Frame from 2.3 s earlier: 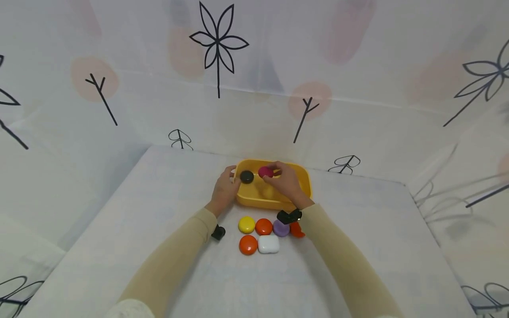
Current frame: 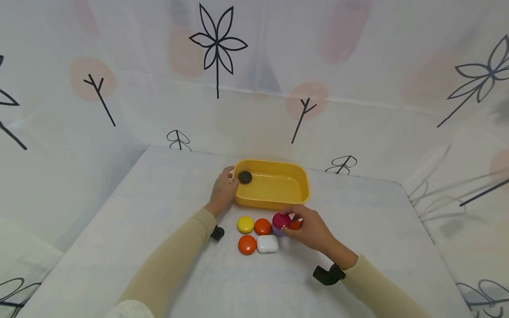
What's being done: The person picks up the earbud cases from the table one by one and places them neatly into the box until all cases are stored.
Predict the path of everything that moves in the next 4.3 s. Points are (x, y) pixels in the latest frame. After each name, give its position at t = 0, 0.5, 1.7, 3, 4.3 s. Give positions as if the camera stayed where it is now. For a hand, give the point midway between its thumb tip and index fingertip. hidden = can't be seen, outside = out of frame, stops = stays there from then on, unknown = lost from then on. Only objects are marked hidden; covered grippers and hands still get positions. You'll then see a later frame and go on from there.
magenta round earbud case: (281, 221) (286, 233) (288, 245) stops
right hand: (288, 223) (293, 237) (296, 249) (286, 213) (262, 179)

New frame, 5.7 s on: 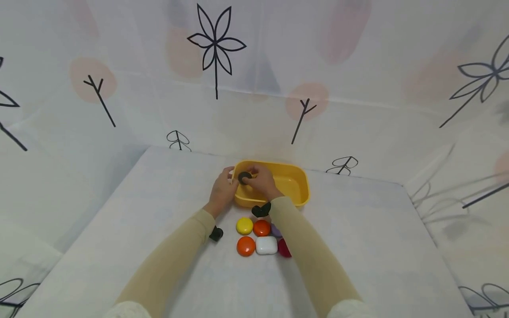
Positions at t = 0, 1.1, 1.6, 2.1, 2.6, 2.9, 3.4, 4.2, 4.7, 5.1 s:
black round earbud case: (244, 178) (245, 178) (246, 178) (247, 177) (248, 172) (249, 169) (254, 169) (268, 177) (277, 183) (285, 192)
right hand: (252, 175) (252, 179) (252, 179) (253, 178) (253, 173) (256, 170) (260, 170) (276, 180) (286, 186) (293, 196)

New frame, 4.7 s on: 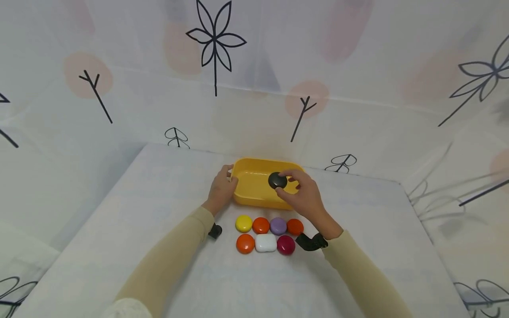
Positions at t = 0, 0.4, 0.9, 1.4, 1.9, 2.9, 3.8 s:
black round earbud case: (277, 181) (285, 191) (297, 222) (311, 244) (309, 250) (305, 247) (303, 244)
right hand: (286, 184) (293, 194) (306, 225) (319, 248) (318, 253) (313, 252) (312, 250)

